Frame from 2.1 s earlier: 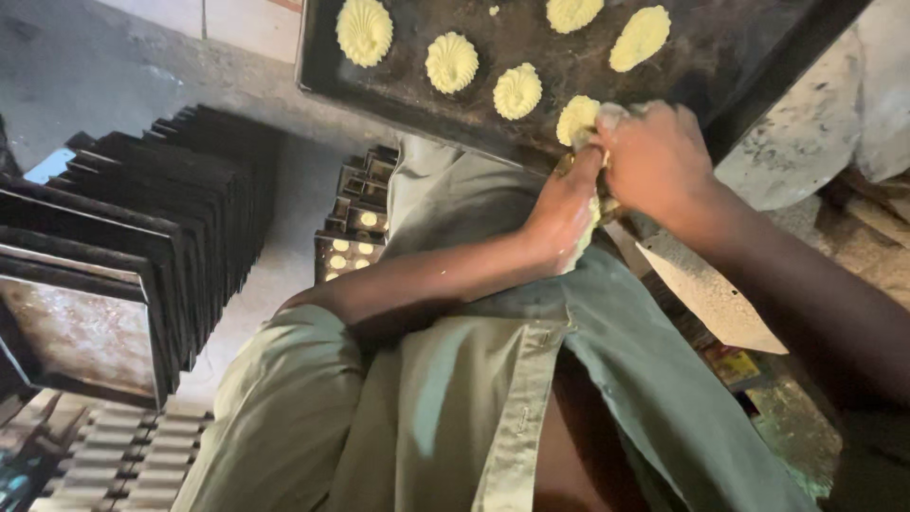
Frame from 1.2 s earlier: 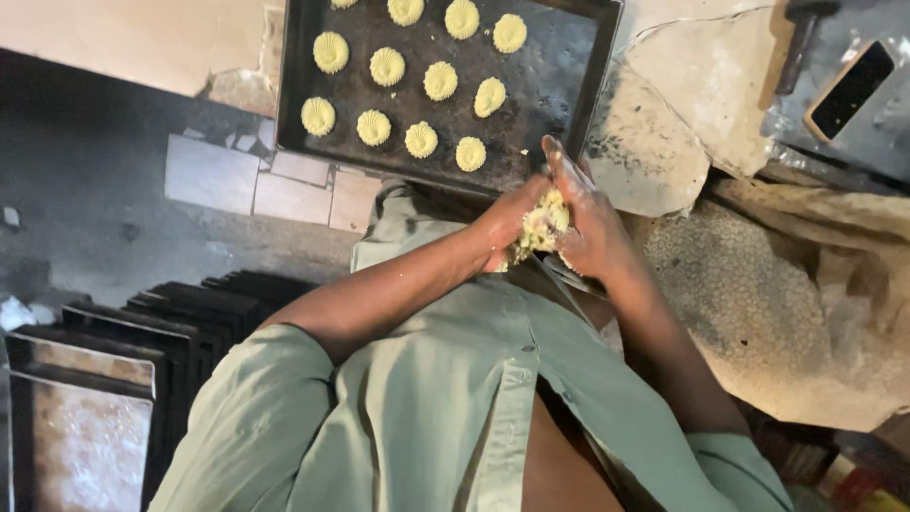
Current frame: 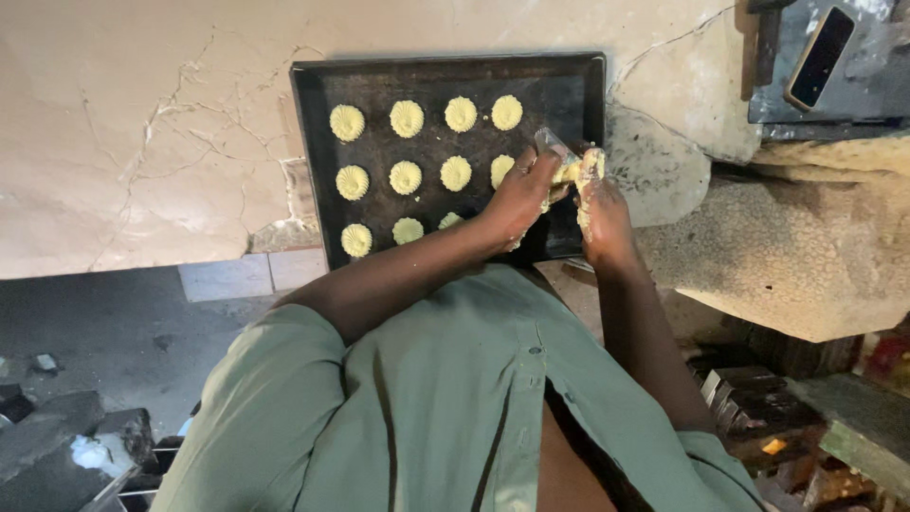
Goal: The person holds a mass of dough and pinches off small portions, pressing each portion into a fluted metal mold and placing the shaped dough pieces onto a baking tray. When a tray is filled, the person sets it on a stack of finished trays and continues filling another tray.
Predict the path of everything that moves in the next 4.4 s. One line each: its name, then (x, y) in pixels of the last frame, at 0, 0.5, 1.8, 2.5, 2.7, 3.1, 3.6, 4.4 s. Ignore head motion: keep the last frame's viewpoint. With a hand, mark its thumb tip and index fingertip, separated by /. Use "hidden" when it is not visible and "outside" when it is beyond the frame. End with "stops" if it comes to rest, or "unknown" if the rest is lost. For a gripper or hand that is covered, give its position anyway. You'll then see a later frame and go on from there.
fluted metal mold: (552, 146) (583, 203) (501, 180) (508, 189) (505, 175) (511, 195) (538, 200) (549, 159)
mass of yellow dough: (576, 171) (597, 224) (506, 213) (532, 214) (529, 224) (533, 220) (562, 226) (580, 183)
left hand: (555, 153)/(568, 156) (583, 210)/(585, 207) (505, 187)/(521, 196) (518, 185)/(536, 192) (501, 181)/(529, 182) (511, 197)/(538, 193) (540, 200)/(566, 202) (564, 154)/(584, 162)
right hand: (592, 179)/(581, 174) (628, 153)/(604, 147) (525, 196)/(512, 173) (544, 201)/(539, 187) (522, 190)/(518, 180) (544, 215)/(516, 186) (582, 217)/(569, 199) (591, 185)/(586, 162)

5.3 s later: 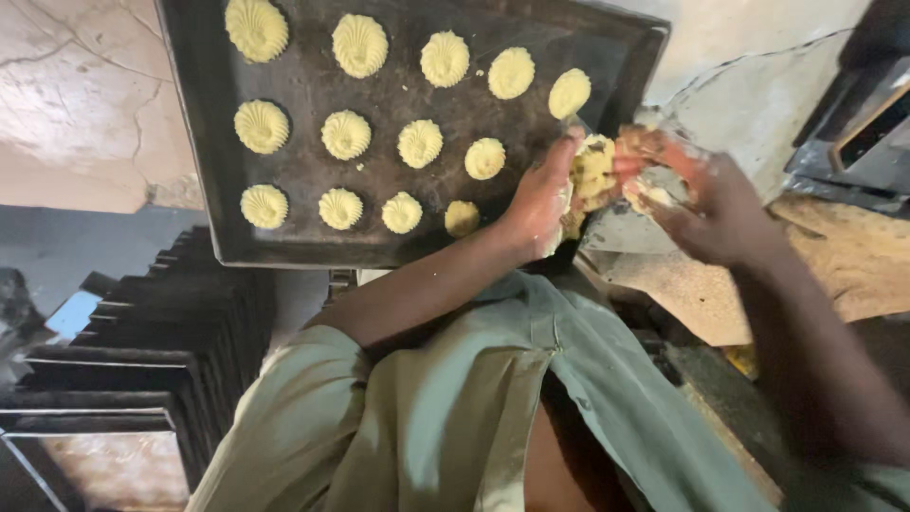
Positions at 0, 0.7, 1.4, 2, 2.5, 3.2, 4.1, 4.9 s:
fluted metal mold: (574, 131) (589, 191) (444, 97) (438, 115) (502, 152) (584, 191) (517, 227) (400, 145)
mass of yellow dough: (590, 174) (579, 224) (444, 189) (415, 197) (518, 187) (483, 209) (344, 254) (284, 265)
left hand: (577, 138)/(611, 151) (595, 214)/(597, 200) (443, 118)/(470, 118) (427, 121)/(474, 172) (508, 170)/(518, 159) (497, 166)/(515, 161) (152, 127)/(406, 227) (114, 269)/(318, 21)
right hand: (653, 203)/(636, 162) (581, 241)/(619, 141) (469, 219)/(516, 163) (436, 212)/(522, 120) (585, 97)/(524, 78) (635, 184)/(599, 171) (534, 260)/(508, 184) (334, 171)/(371, 145)

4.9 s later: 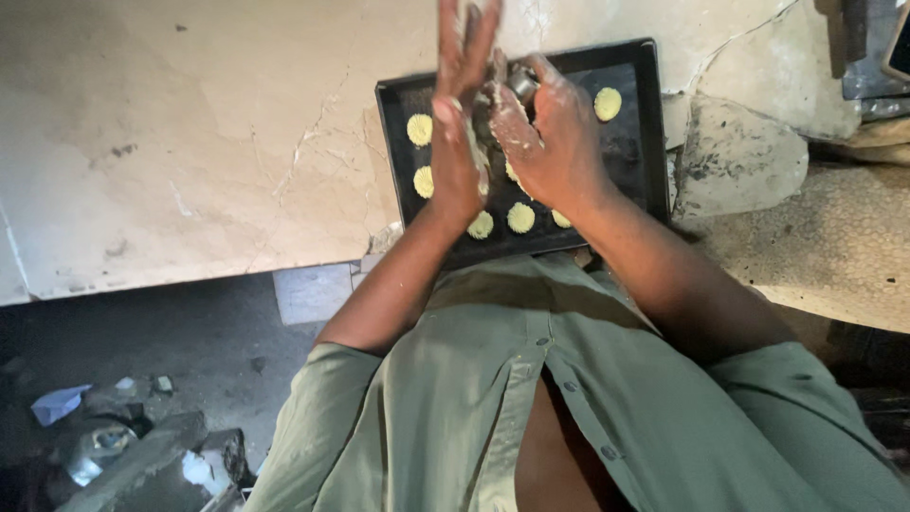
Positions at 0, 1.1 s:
fluted metal mold: (518, 85) (483, 134)
mass of yellow dough: (483, 135) (397, 173)
left hand: (437, 120)/(484, 36) (319, 177)/(295, 27)
right hand: (494, 103)/(504, 100) (472, 143)/(472, 138)

